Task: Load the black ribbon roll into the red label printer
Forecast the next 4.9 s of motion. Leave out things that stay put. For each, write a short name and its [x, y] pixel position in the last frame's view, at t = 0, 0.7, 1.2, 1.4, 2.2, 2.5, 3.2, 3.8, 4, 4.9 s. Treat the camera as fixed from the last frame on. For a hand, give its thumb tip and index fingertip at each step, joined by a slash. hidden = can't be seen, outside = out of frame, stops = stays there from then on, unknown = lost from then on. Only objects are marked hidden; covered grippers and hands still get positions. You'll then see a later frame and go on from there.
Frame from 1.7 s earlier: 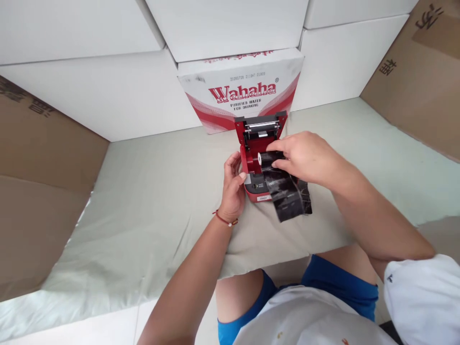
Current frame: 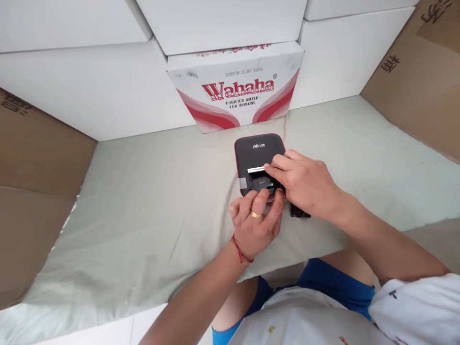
black ribbon roll with white core: hidden hidden [262, 166] [262, 166] [320, 159] [320, 175] [322, 211] stops
black ribbon roll with white core: [299, 210] [299, 210] [299, 210] [299, 210] [299, 210] [299, 210] [313, 186] [259, 157] [259, 165] [259, 165]
left hand: [275, 204]/[289, 190] [243, 179]/[230, 159] [247, 183]/[229, 153] [247, 182]/[236, 157] [247, 180]/[237, 156] [246, 180]/[237, 155] [247, 180]/[238, 155] [247, 180]/[238, 155] [247, 180]/[238, 155] [277, 211]/[288, 194]
right hand: [277, 176]/[267, 178] [273, 205]/[246, 202] [274, 203]/[249, 206] [275, 166]/[259, 169] [318, 169]/[317, 161] unknown

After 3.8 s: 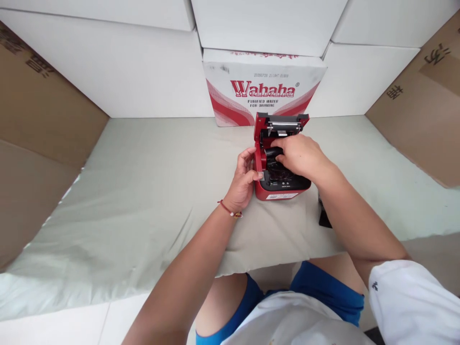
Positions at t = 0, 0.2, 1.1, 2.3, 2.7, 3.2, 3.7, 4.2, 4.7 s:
black ribbon roll with white core: [274, 155] [275, 161] [279, 160] [279, 160] [279, 160] [279, 160] [279, 160] [278, 162] [326, 186]
left hand: [262, 174]/[255, 150] [262, 174]/[255, 150] [288, 207]/[304, 190] [289, 202]/[299, 191] [267, 187]/[266, 174] [262, 173]/[245, 144] [264, 174]/[251, 145] [265, 174]/[255, 148] [262, 174]/[255, 148]
right hand: [281, 156]/[270, 148] [278, 158]/[268, 149] [301, 203]/[284, 194] [300, 174]/[279, 171] [298, 192]/[275, 187] [295, 199]/[272, 189] [296, 161]/[279, 162] [281, 164]/[277, 161] [319, 181]/[313, 180]

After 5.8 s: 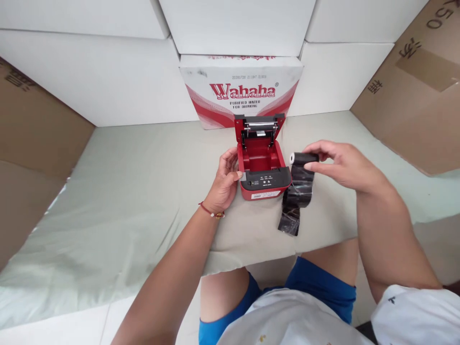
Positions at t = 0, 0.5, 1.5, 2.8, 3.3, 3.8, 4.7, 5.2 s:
black ribbon roll with white core: [304, 163] [259, 155] [260, 160] stops
left hand: [243, 173]/[236, 150] [243, 174]/[236, 150] [243, 173]/[237, 150] [257, 183]/[238, 152] unknown
right hand: [301, 167]/[296, 156] [258, 153]/[257, 145] [265, 154]/[259, 152] [260, 124]/[256, 105] [276, 170]/[261, 164] [275, 175]/[259, 170] [252, 200]/[245, 191] [263, 165]/[255, 167]

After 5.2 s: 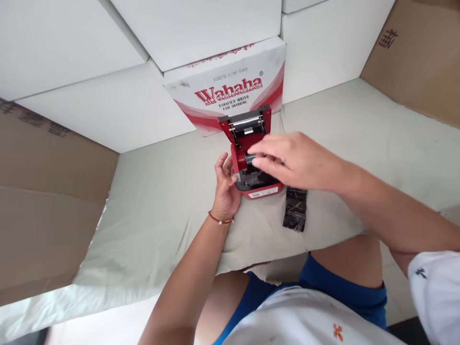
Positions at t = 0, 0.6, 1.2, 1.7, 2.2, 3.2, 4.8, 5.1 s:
black ribbon roll with white core: [254, 161] [252, 160] [317, 158] [312, 145] stops
black ribbon roll with white core: [295, 201] [295, 201] [295, 201] [296, 195] [264, 161] [250, 155] stops
left hand: [237, 177]/[227, 156] [235, 178]/[231, 160] [234, 176]/[232, 165] [236, 188]/[238, 189] [236, 189]/[234, 185] [255, 195]/[259, 177] [238, 195]/[241, 181] [232, 192]/[238, 178]
right hand: [251, 164]/[248, 166] [256, 158]/[254, 160] [319, 157]/[312, 154] [297, 192]/[294, 189] [267, 159]/[259, 157] [250, 146]/[248, 152] unknown

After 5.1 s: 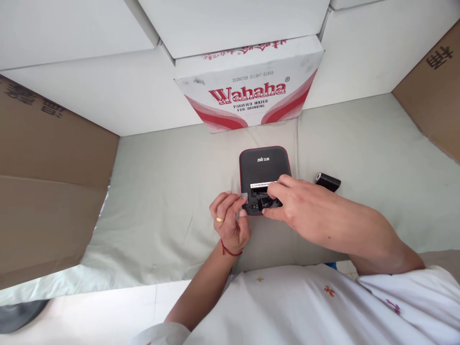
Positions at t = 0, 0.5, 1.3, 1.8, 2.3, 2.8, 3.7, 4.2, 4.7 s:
black ribbon roll with white core: [328, 182] [328, 182] [328, 182] [328, 182] [360, 212] [264, 173] [261, 176] stops
black ribbon roll with white core: [263, 178] [263, 178] [286, 176] [299, 193] stops
left hand: [239, 210]/[247, 198] [240, 201]/[245, 201] [242, 206]/[246, 198] [243, 204]/[246, 198] [247, 208]/[246, 198] [251, 217]/[250, 201] [259, 218]/[271, 211] [259, 217]/[272, 213] [263, 218]/[276, 212]
right hand: [280, 211]/[280, 222] [274, 203]/[275, 214] [288, 181]/[281, 172] [311, 178]/[306, 168] [345, 211]/[329, 204] [262, 172]/[258, 169] [277, 153]/[264, 149] [286, 172]/[267, 168] [292, 191]/[270, 188]

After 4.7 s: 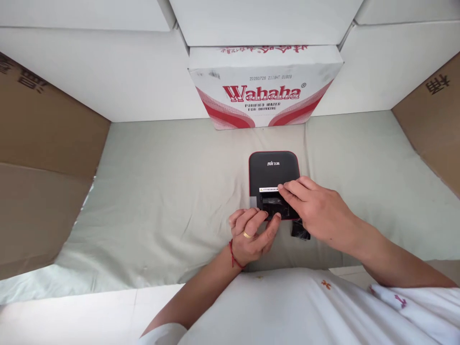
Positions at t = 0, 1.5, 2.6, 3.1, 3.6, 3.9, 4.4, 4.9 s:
black ribbon roll with white core: [271, 181] [271, 181] [269, 176] [353, 182] [342, 224] stops
black ribbon roll with white core: [300, 229] [300, 229] [300, 229] [300, 229] [308, 206] [328, 207] [272, 179] [271, 181]
left hand: [268, 223]/[283, 217] [251, 193]/[232, 171] [266, 218]/[268, 217] [259, 217]/[262, 216] [252, 213]/[258, 214] [254, 216]/[261, 216] [265, 228]/[281, 221] [270, 220]/[282, 207]
right hand: [300, 198]/[277, 193] [285, 217]/[263, 222] [277, 175]/[270, 170] [347, 184]/[342, 175] [310, 202]/[301, 196] [323, 205]/[307, 194] [276, 171]/[270, 163] [280, 165]/[274, 166]

